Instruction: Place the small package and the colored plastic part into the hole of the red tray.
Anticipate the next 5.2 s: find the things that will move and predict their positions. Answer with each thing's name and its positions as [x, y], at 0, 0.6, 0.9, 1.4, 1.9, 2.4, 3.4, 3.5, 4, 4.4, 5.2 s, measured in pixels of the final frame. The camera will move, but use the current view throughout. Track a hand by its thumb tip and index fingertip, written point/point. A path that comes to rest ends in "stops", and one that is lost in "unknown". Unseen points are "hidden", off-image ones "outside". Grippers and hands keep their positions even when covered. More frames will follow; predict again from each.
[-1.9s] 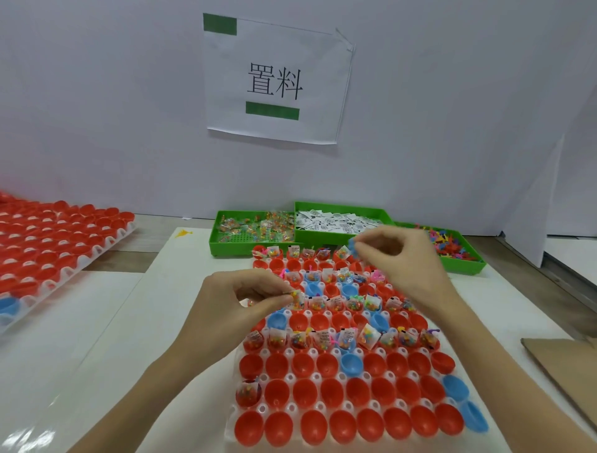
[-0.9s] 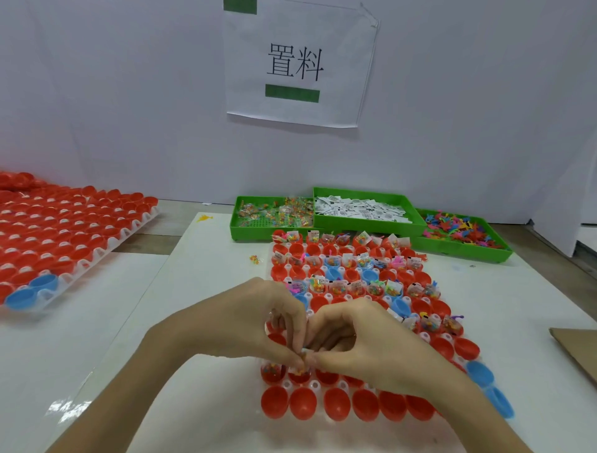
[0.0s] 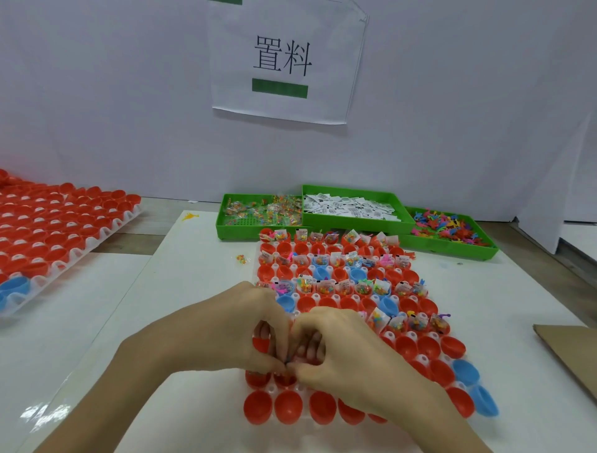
small clear package with multicolored contents: hidden hidden hidden hidden [233, 200] [275, 249] [278, 256] [281, 258] [286, 262] [288, 263] [288, 266]
left hand: [288, 371]/[289, 359] [280, 261]/[279, 269] [231, 204]/[229, 202] [228, 222]/[232, 221] [228, 196]/[231, 196] [268, 254]/[270, 247] [272, 253]/[276, 246] [275, 257]/[280, 250] [281, 261]/[282, 254] [282, 264]/[284, 259] [281, 268]/[283, 262]
right hand: [296, 366]/[290, 362] [326, 283]/[324, 299] [348, 265]/[341, 274] [359, 257]/[352, 264] [363, 256]/[357, 265] [368, 245]/[360, 249] [323, 204]/[334, 210] [326, 202]/[335, 211] [343, 200]/[346, 208] [352, 203]/[351, 213] [328, 210]/[333, 210]

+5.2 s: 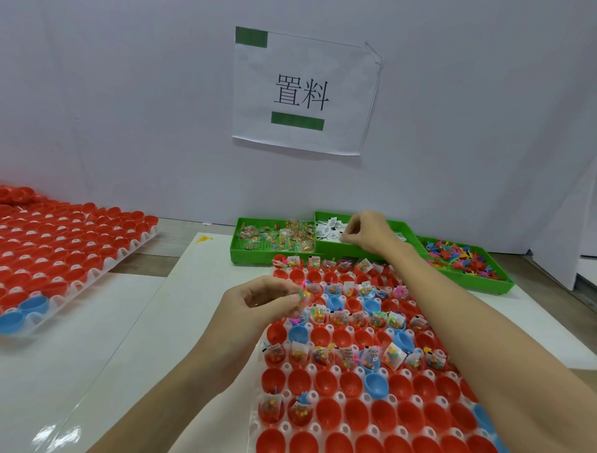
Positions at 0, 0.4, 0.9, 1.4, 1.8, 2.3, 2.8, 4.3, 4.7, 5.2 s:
small clear package with multicolored contents: [304, 297] [304, 293] [323, 315] [329, 326] [321, 320] [316, 315] [315, 315] [327, 407] [326, 414] [328, 413]
small white paper slip: hidden [347, 229] [330, 309] [336, 323] [325, 318] [320, 312] [319, 311] [332, 404] [330, 408] [335, 407]
left hand: [298, 298]/[300, 292] [298, 296]/[299, 287] [326, 321]/[320, 309] [328, 335]/[335, 321] [320, 329]/[323, 318] [315, 323]/[316, 312] [316, 321]/[317, 312] [330, 416]/[327, 402] [322, 412]/[322, 406] [335, 407]/[331, 401]
right hand: [340, 238]/[346, 238] [343, 228]/[346, 240] [330, 314]/[327, 330] [348, 324]/[335, 317] [444, 244]/[437, 245] [435, 261]/[429, 257] [441, 246]/[437, 243] [331, 410]/[332, 398] [333, 403]/[329, 400] [333, 391]/[333, 389]

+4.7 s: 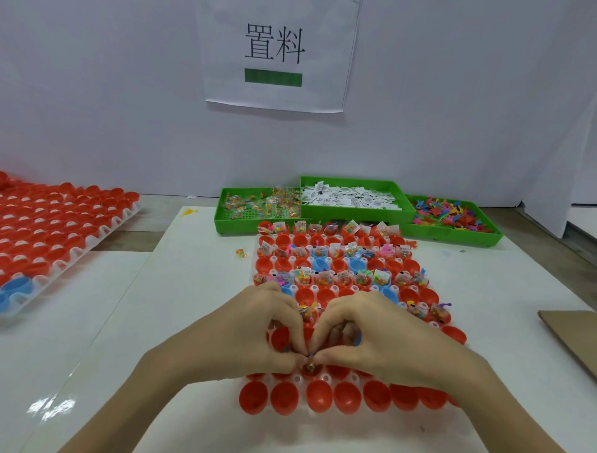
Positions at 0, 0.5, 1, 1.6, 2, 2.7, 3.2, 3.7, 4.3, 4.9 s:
small clear package with yellow and orange contents: hidden hidden hidden hidden [263, 200] [285, 245] [269, 239] [238, 188] [291, 214] [321, 248]
small white paper slip: hidden hidden hidden hidden hidden hidden hidden [361, 195] [359, 191] [321, 243]
left hand: [304, 364]/[303, 358] [315, 358]/[312, 354] [278, 247]/[277, 257] [266, 213]/[269, 205] [266, 203]/[261, 190] [284, 247]/[285, 241] [265, 241]/[266, 231] [236, 184]/[236, 185] [284, 218]/[285, 211] [317, 245]/[313, 231]
right hand: [313, 356]/[310, 353] [313, 344]/[313, 342] [343, 268]/[343, 289] [354, 257]/[351, 276] [355, 254]/[352, 275] [359, 208]/[349, 202] [341, 203]/[344, 201] [363, 198]/[363, 195] [355, 193]/[358, 189] [322, 252]/[325, 235]

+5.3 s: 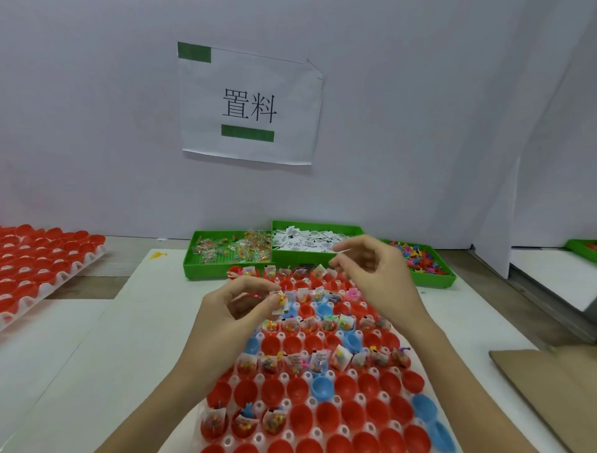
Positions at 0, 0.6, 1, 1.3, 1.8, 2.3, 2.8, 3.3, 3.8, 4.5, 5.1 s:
small clear package with yellow and orange contents: [281, 302] [274, 299] [275, 301] [287, 309] [310, 327] [304, 414] [301, 426] [302, 420] stops
small white paper slip: [279, 305] [274, 295] [275, 297] [286, 306] [292, 357] [300, 419] hidden hidden hidden hidden hidden
pink plastic part: hidden hidden [386, 250] [367, 255] [310, 312] [308, 391] [306, 409] [306, 406] stops
left hand: [278, 297]/[281, 290] [271, 297]/[275, 290] [273, 299]/[275, 293] [284, 308]/[286, 301] [306, 327]/[306, 316] [309, 403]/[305, 393] [296, 410]/[294, 391] [292, 394]/[292, 377] [297, 392]/[302, 385] [221, 251]/[216, 250] [216, 246]/[211, 244]
right hand: [338, 258]/[335, 249] [391, 263]/[382, 262] [389, 246]/[390, 249] [369, 256]/[364, 252] [316, 321]/[308, 315] [309, 408]/[302, 392] [309, 417]/[297, 411] [305, 405]/[300, 400] [329, 324]/[325, 342] [349, 296]/[344, 313] [345, 296]/[341, 314]

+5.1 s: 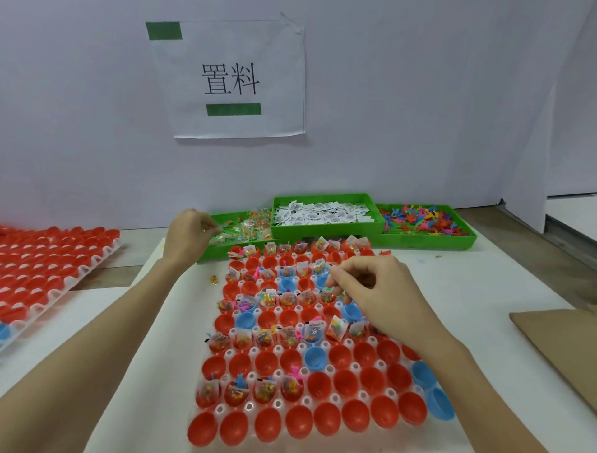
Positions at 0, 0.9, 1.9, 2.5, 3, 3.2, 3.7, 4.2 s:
small clear package with green contents: [215, 231] [228, 284] [228, 287] [255, 298] [249, 300] [248, 303] [251, 298] [249, 297]
small white paper slip: hidden hidden [287, 213] [258, 295] [250, 297] [249, 300] [252, 295] [250, 294]
left hand: [216, 228]/[212, 228] [226, 285]/[227, 285] [222, 283]/[226, 278] [249, 309]/[248, 287] [246, 311]/[242, 303] [246, 313]/[243, 302] [245, 314]/[245, 301] [242, 311]/[241, 300]
right hand: [332, 266]/[328, 285] [312, 207]/[299, 205] [281, 219]/[286, 221] [264, 299]/[261, 302] [284, 278]/[272, 276] [353, 222]/[338, 218] [393, 225]/[391, 218] [391, 223]/[389, 221]

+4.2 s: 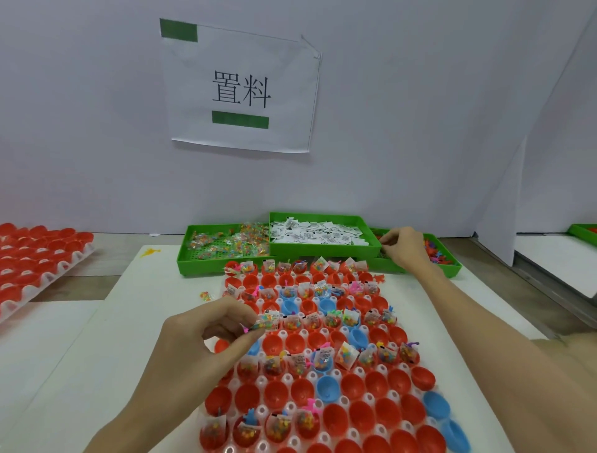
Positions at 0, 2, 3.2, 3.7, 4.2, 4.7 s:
small clear package with green contents: [267, 321] [335, 408] [335, 420] stops
small white paper slip: [268, 319] [335, 405] hidden [339, 413] stops
left hand: [259, 337]/[258, 325] [345, 408]/[325, 376] [341, 417]/[333, 408] [338, 416]/[341, 405] [229, 232]/[224, 232] [212, 254]/[209, 250]
right hand: [385, 248]/[382, 245] [346, 406]/[337, 396] [348, 414]/[345, 408] [341, 364]/[340, 374] [350, 317]/[349, 332] [350, 312]/[350, 325]

